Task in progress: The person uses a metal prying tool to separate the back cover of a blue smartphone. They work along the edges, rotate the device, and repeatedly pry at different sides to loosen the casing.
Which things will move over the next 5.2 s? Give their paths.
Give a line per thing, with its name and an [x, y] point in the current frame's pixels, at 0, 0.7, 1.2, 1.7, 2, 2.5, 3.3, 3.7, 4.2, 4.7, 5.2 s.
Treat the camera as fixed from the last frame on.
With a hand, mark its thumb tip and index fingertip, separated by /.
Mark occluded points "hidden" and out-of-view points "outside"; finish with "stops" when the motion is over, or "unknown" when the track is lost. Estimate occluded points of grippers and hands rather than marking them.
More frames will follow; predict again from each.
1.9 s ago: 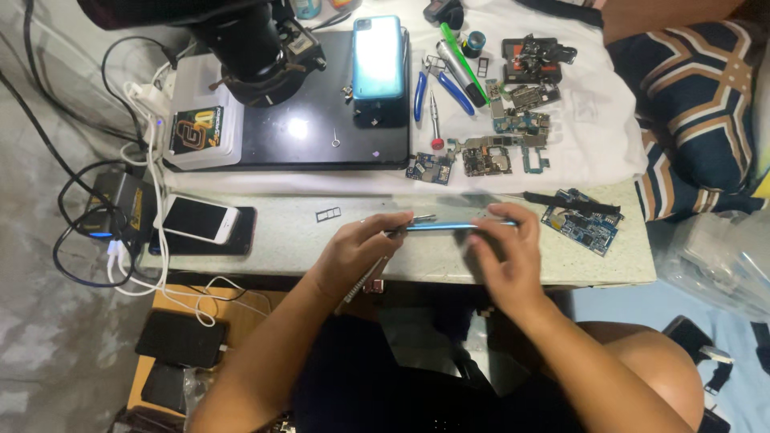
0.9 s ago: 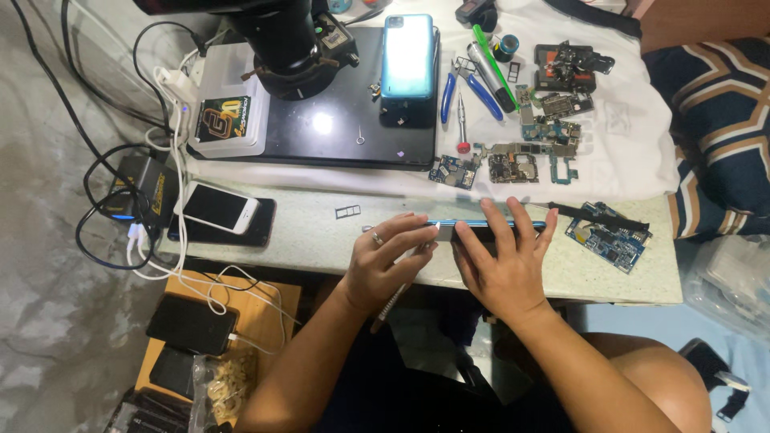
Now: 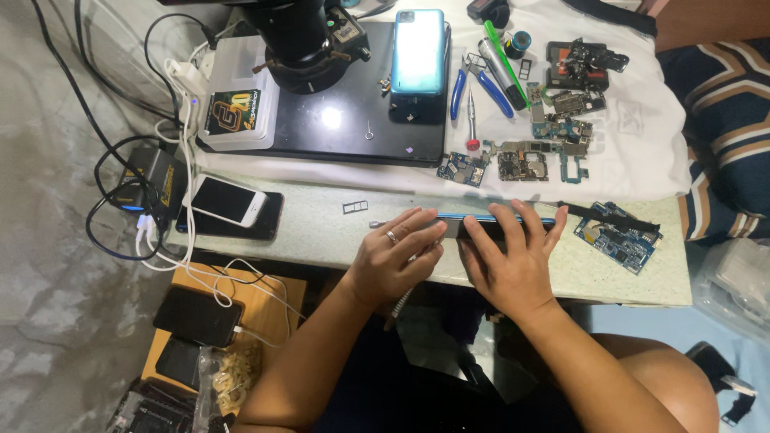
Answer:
blue smartphone: [493, 220] [494, 223] [492, 221] [494, 223] [493, 224] [467, 235] [459, 239] [482, 223] stops
craft knife with ribbed metal handle: [401, 302] [393, 272] [396, 296] [400, 219] [402, 203] [408, 190] [414, 214] [410, 288] [408, 180] [414, 243] [416, 292]
left hand: [440, 245]/[435, 246] [438, 240]/[426, 243] [445, 237]/[439, 241] [441, 226]/[430, 222] [444, 219]/[430, 217] [436, 208]/[428, 207] [433, 218]/[426, 211] [443, 233]/[438, 230] [445, 208]/[433, 200] [440, 227]/[434, 221] [437, 240]/[429, 237]
right hand: [465, 248]/[467, 222] [464, 247]/[465, 224] [464, 248]/[467, 224] [463, 247]/[465, 227] [460, 247]/[459, 224] [440, 254]/[456, 223] [424, 271]/[445, 208] [441, 244]/[460, 206] [437, 247]/[459, 213] [443, 244]/[463, 209] [443, 243]/[462, 210]

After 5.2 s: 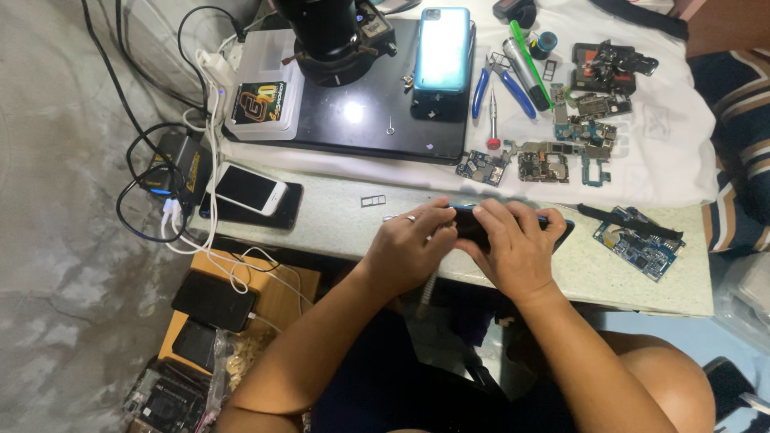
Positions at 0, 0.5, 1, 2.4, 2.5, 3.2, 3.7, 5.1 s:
blue smartphone: [505, 224] [507, 228] [506, 225] [507, 228] [508, 224] [508, 228] [510, 228] [757, 248]
craft knife with ribbed metal handle: [430, 286] [415, 291] [402, 290] [422, 217] [431, 264] [424, 293] [433, 307] [559, 220]
left hand: [453, 237]/[445, 233] [446, 233]/[444, 231] [447, 236]/[439, 236] [454, 215]/[441, 207] [453, 231]/[447, 223] [450, 237]/[442, 243] [453, 240]/[447, 250] [521, 228]/[529, 221]
right hand: [459, 241]/[480, 209] [456, 244]/[479, 213] [457, 244]/[472, 216] [454, 243]/[470, 205] [458, 243]/[471, 206] [457, 245]/[468, 211] [459, 246]/[467, 214] outside

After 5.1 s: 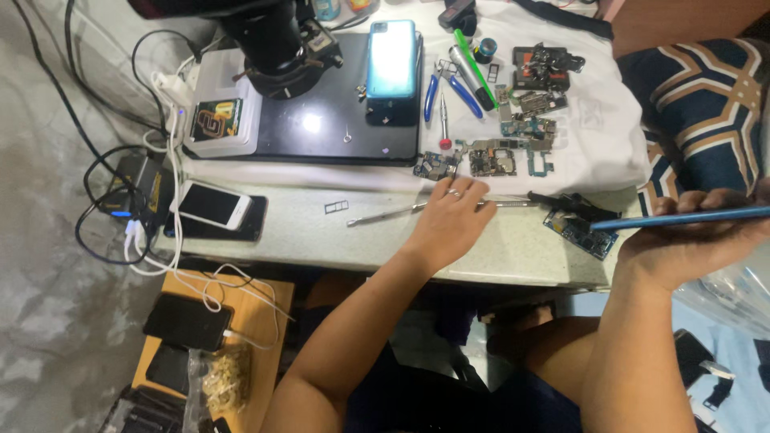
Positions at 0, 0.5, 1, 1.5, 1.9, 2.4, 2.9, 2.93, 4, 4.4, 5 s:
blue smartphone: [688, 218] [599, 209] [533, 212] [494, 229] [441, 219] [431, 210] [437, 211] [437, 210] [441, 211] stops
thin double-ended metal spudger: [395, 214] [395, 214] [395, 214] [401, 212] [378, 210] [305, 215] [334, 237] [334, 238] [344, 244] [354, 274] [341, 240]
left hand: [480, 218]/[487, 211] [472, 219]/[481, 214] [479, 206]/[486, 192] [409, 215]/[405, 215] [365, 225]/[362, 226] [343, 210]/[340, 202] [372, 218]/[364, 210] [372, 218]/[366, 211] [377, 217]/[376, 214] [375, 219]/[377, 212] [362, 219]/[372, 215]
right hand: [764, 229]/[728, 207] [594, 225]/[626, 181] [503, 246]/[554, 189] [466, 254]/[507, 193] [406, 238]/[423, 186] [395, 231]/[406, 193] [400, 232]/[410, 200] stops

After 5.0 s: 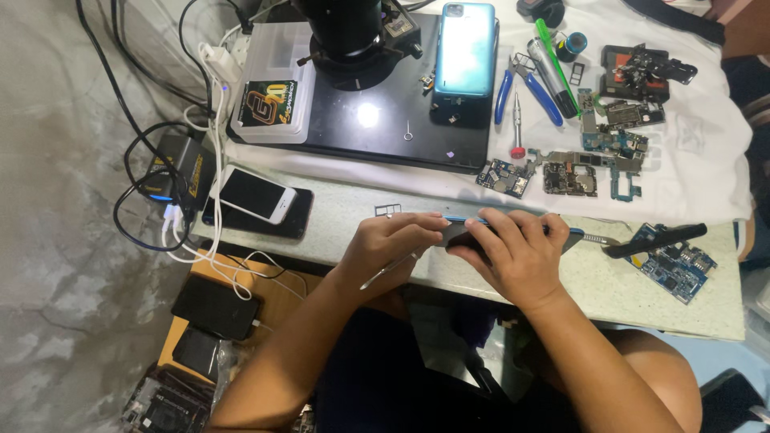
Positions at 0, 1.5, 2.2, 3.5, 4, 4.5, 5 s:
blue smartphone: [511, 232] [514, 238] [510, 236] [509, 238] [507, 237] [505, 248] [496, 220]
thin double-ended metal spudger: [398, 261] [459, 248] [452, 178] [402, 270] [392, 255] [413, 304] [400, 291]
left hand: [422, 236]/[436, 237] [457, 239]/[457, 227] [461, 217]/[452, 208] [438, 237]/[434, 239] [439, 237]/[430, 235] [456, 263]/[450, 265] [439, 255]/[422, 261]
right hand: [456, 247]/[473, 221] [464, 248]/[480, 218] [457, 249]/[477, 218] [457, 250]/[477, 217] [455, 253]/[475, 220] [459, 261]/[507, 224] [492, 227]/[596, 177]

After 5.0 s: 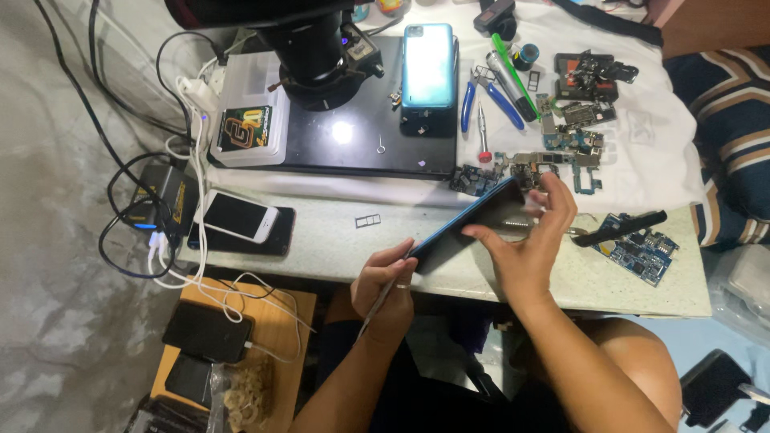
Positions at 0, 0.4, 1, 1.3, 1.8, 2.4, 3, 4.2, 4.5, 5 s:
blue smartphone: [464, 225] [501, 216] [521, 201] [524, 203] [523, 204] [524, 202] [535, 199] [532, 214] [528, 213] [520, 215]
thin double-ended metal spudger: [380, 298] [442, 311] [489, 289] [496, 296] [500, 292] [516, 291] [545, 293] [503, 308] [471, 283] [452, 245]
left hand: [414, 261]/[399, 268] [462, 267]/[457, 269] [495, 261]/[498, 259] [496, 255]/[500, 256] [502, 255]/[504, 252] [518, 246]/[513, 245] [534, 237]/[531, 235] [520, 235]/[512, 236] [510, 224]/[498, 226] [494, 226]/[492, 223]
right hand: [463, 232]/[549, 178] [497, 221]/[551, 156] [505, 215]/[561, 152] [530, 197]/[561, 154] [536, 194]/[557, 155] [517, 215]/[553, 154] [502, 226]/[560, 169] [504, 217]/[557, 185] [494, 221]/[554, 181] [480, 230]/[548, 180]

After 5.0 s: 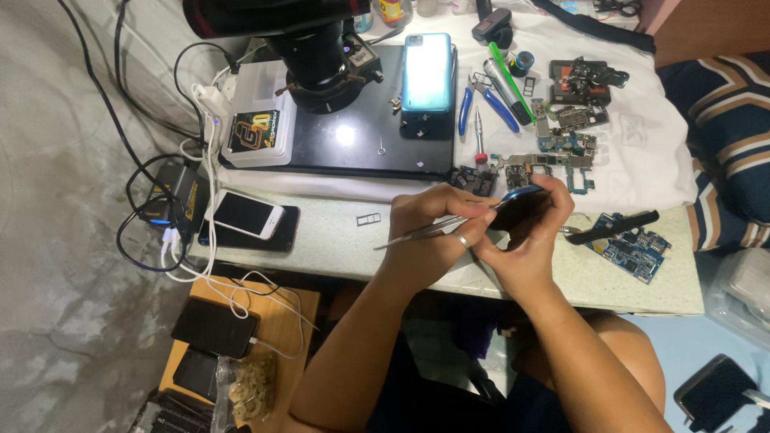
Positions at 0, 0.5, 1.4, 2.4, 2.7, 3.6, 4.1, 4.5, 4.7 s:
blue smartphone: [511, 212] [490, 229] [499, 222] [513, 211] [519, 200] [505, 211] [490, 210] [503, 211] [510, 204]
thin double-ended metal spudger: [433, 227] [427, 224] [417, 241] [431, 203] stops
left hand: [485, 221]/[482, 217] [485, 220]/[480, 215] [446, 224]/[435, 227] [484, 232]/[494, 204] [491, 239]/[504, 205] [471, 256]/[490, 208] [467, 250]/[482, 200] [478, 257]/[494, 201] [480, 253]/[495, 204]
right hand: [473, 227]/[537, 178] [476, 234]/[533, 179] [511, 204]/[553, 167] [522, 205]/[569, 153] [512, 208]/[563, 153] [476, 235]/[535, 164] [475, 254]/[524, 152] [489, 253]/[543, 149] [495, 252]/[552, 150]

